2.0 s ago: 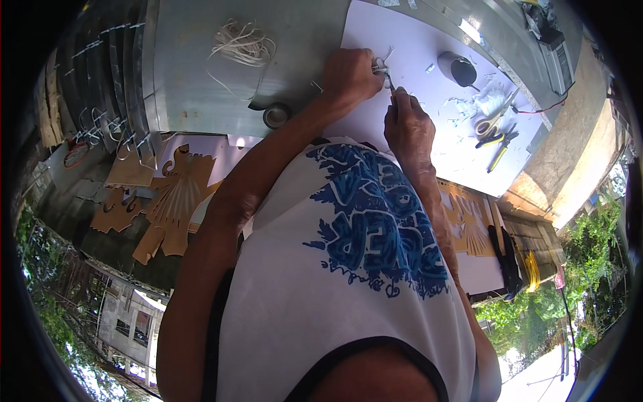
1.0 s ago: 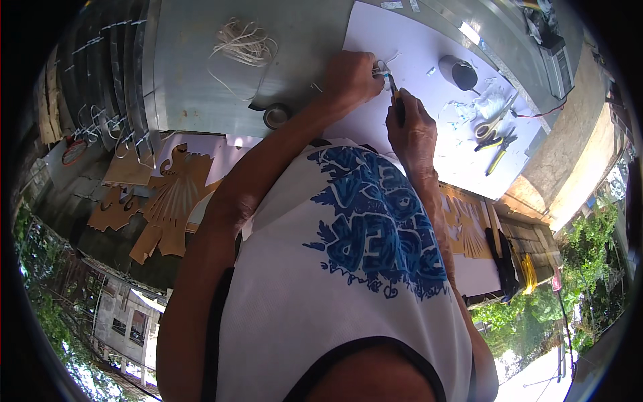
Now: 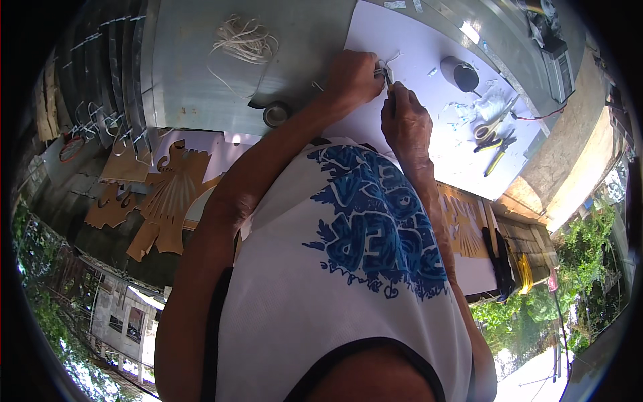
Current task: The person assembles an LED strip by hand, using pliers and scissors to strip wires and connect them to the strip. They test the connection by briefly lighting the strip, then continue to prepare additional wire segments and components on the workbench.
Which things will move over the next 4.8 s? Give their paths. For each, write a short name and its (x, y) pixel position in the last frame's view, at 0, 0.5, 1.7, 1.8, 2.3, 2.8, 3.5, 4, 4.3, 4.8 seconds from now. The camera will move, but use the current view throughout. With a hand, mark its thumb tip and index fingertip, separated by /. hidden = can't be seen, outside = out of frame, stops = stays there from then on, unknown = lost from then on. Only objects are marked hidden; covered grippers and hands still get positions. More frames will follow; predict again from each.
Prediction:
yellow and black utility knife: (392, 96) (393, 102) (429, 148) stops
bundle of wired LED modules: (380, 69) (382, 69) (378, 83) (379, 86) (353, 104) (343, 68) (376, 84) (387, 80) (390, 92) (414, 79)
left hand: (381, 76)/(374, 69) (380, 75)/(376, 67) (385, 91)/(380, 76) (385, 95)/(381, 79) (379, 98)/(381, 88) (351, 76)/(353, 62) (393, 96)/(389, 87) (406, 89)/(393, 88) (410, 91)/(399, 96) (418, 86)/(422, 78)
right hand: (393, 101)/(395, 91) (393, 108)/(395, 96) (397, 99)/(405, 85) (397, 97)/(399, 89) (416, 93)/(409, 96) (409, 77)/(402, 70) (425, 94)/(424, 90) (457, 105)/(454, 100) (427, 109)/(433, 90) (455, 108)/(459, 99)

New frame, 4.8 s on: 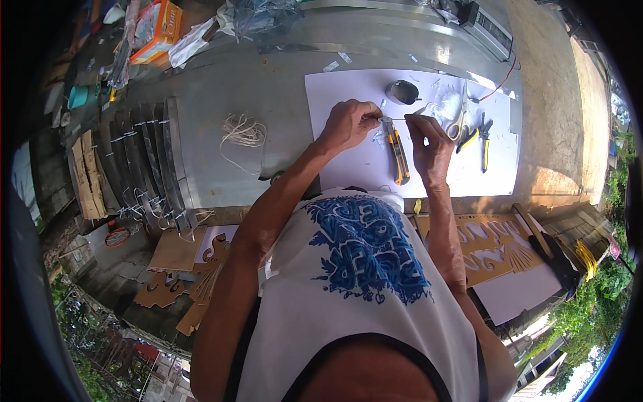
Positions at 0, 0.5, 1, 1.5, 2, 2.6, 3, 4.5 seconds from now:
bundle of wired LED modules: (370, 120) (347, 156) (379, 136) (354, 152) (354, 155) (336, 158) (337, 154) (347, 156)
cream-handled scissors: (459, 122) (459, 122) (459, 122) (459, 122) (459, 122) (459, 122) (459, 122) (384, 169)
left hand: (378, 124)/(379, 115) (380, 123)/(380, 116) (393, 105)/(387, 96) (365, 122)/(367, 111) (375, 138)/(377, 136) (363, 129)/(359, 128) (359, 126)/(355, 126) (365, 124)/(363, 123)
right hand: (411, 125)/(409, 116) (420, 120)/(418, 108) (417, 112)/(414, 100) (388, 128)/(384, 119) (421, 129)/(419, 122) (399, 160)/(406, 146) (455, 152)/(457, 146) (397, 178)/(392, 186)

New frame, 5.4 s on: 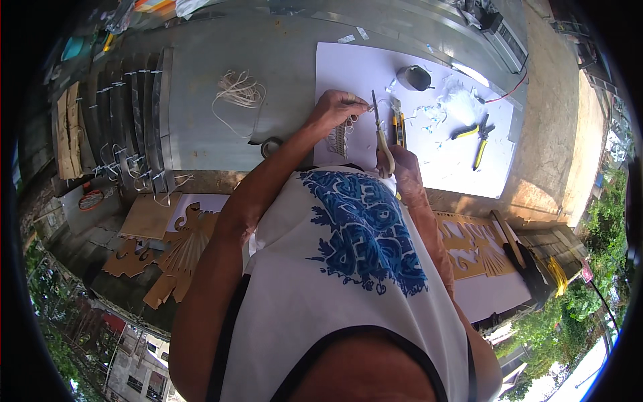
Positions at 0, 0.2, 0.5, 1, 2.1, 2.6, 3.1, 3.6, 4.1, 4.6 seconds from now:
bundle of wired LED modules: (339, 137) (323, 111) (318, 73) (346, 65) hidden hidden hidden hidden hidden hidden
cream-handled scissors: (382, 139) (390, 150) (431, 144) (441, 158) stops
single LED module with short leads: hidden (369, 110) (369, 110) (369, 110) (369, 110) (369, 110) (406, 128) (384, 160) (377, 172) (368, 163)
left hand: (366, 107)/(365, 105) (346, 80)/(344, 82) (319, 33)/(325, 38) (311, 20)/outside outside (354, 96)/(360, 84) (400, 131)/(406, 115) (388, 118)/(389, 115) (389, 129)/(389, 124) (383, 123)/(385, 118)
right hand: (383, 156)/(378, 157) (394, 166)/(390, 163) (428, 161)/(432, 154) (354, 72)/(346, 67) outside (417, 140)/(422, 129) (417, 125)/(414, 122) (414, 123)/(412, 109) (402, 127)/(403, 122) (391, 133)/(395, 131)

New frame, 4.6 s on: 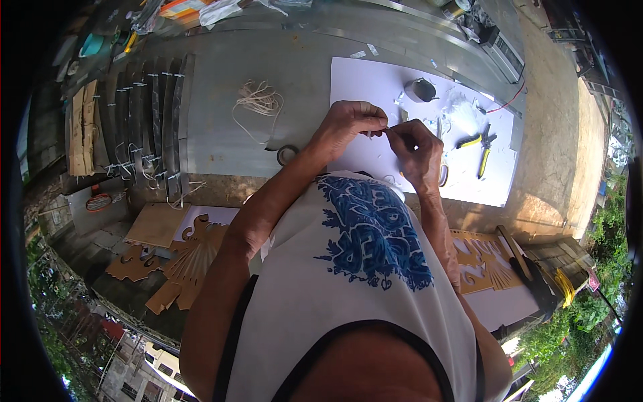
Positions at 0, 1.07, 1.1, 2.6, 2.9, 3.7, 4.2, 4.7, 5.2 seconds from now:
single LED module with short leads: (370, 133) (372, 123) (372, 123) (370, 122) (363, 126) (345, 104) (354, 102) (352, 103) (349, 112)
left hand: (385, 123)/(387, 120) (378, 115)/(380, 121) (379, 116)/(380, 122) (379, 127)/(377, 124) (373, 128)/(371, 124) (344, 94)/(344, 91) (354, 105)/(351, 91) (355, 106)/(346, 84) (359, 111)/(348, 90)
right hand: (393, 133)/(396, 132) (379, 144)/(380, 140) (383, 141)/(383, 136) (391, 131)/(390, 126) (394, 122)/(393, 119) (349, 114)/(353, 106) (367, 107)/(366, 101) (366, 111)/(365, 103) (389, 99)/(390, 95)

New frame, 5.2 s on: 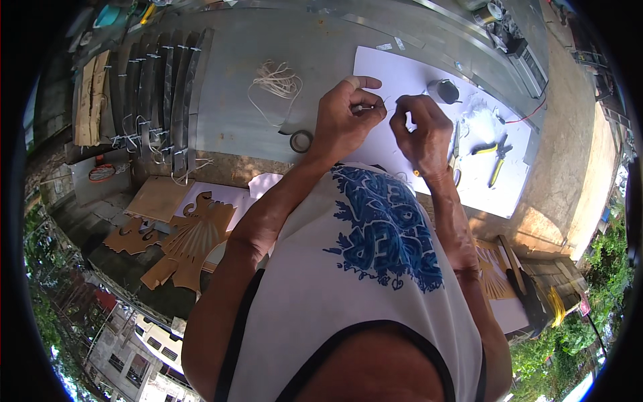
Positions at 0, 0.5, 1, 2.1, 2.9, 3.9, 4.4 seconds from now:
single LED module with short leads: (374, 109) (368, 86) (342, 85) stops
loose coil of white wire: (276, 80) (276, 80) (276, 80) (327, 69) (322, 69) (316, 62) (324, 63)
left hand: (385, 111)/(375, 85) (382, 105)/(378, 79) (289, 117)/(281, 112) (265, 123)/(270, 129) (251, 126)/(261, 130) (242, 125)/(238, 117) (301, 92)/(300, 91)
right hand: (418, 102)/(419, 98) (412, 132)/(410, 115) (392, 146)/(389, 140) (351, 33)/(345, 25) (322, 73)/(321, 71) (310, 79)/(311, 75) (324, 90)/(324, 77)

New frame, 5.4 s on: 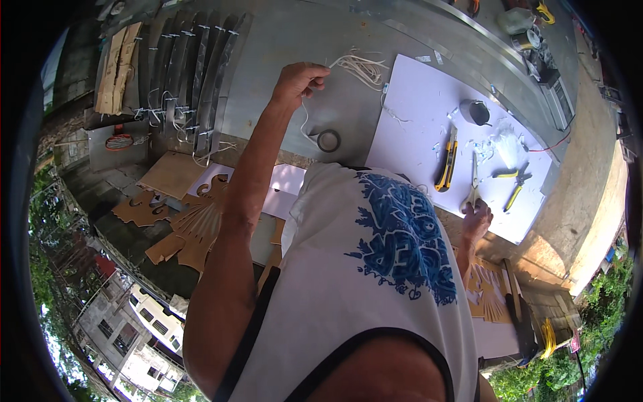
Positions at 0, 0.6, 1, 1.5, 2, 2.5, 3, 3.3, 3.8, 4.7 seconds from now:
cream-handled scissors: (474, 188) (419, 151) (380, 129) (381, 123) (377, 142) stops
short white wire piece: hidden hidden hidden hidden (338, 85) (375, 93) (379, 96) (374, 99) stops
left hand: (327, 70)/(323, 72) (353, 90)/(352, 92) (359, 98)/(359, 99) (352, 95)/(351, 97) (339, 89)/(338, 80) (373, 98)/(374, 89) (380, 101)/(380, 91) (382, 106)/(380, 96) (375, 112)/(373, 104) (377, 105)/(375, 99)
right hand: (469, 206)/(478, 201) (423, 173)/(419, 162) (384, 142)/(385, 136) (384, 137)/(385, 136) (379, 124)/(378, 115) (387, 96)/(382, 91) (390, 98)/(385, 96) (390, 102)/(387, 98) (386, 109)/(383, 104) (384, 103)/(376, 102)

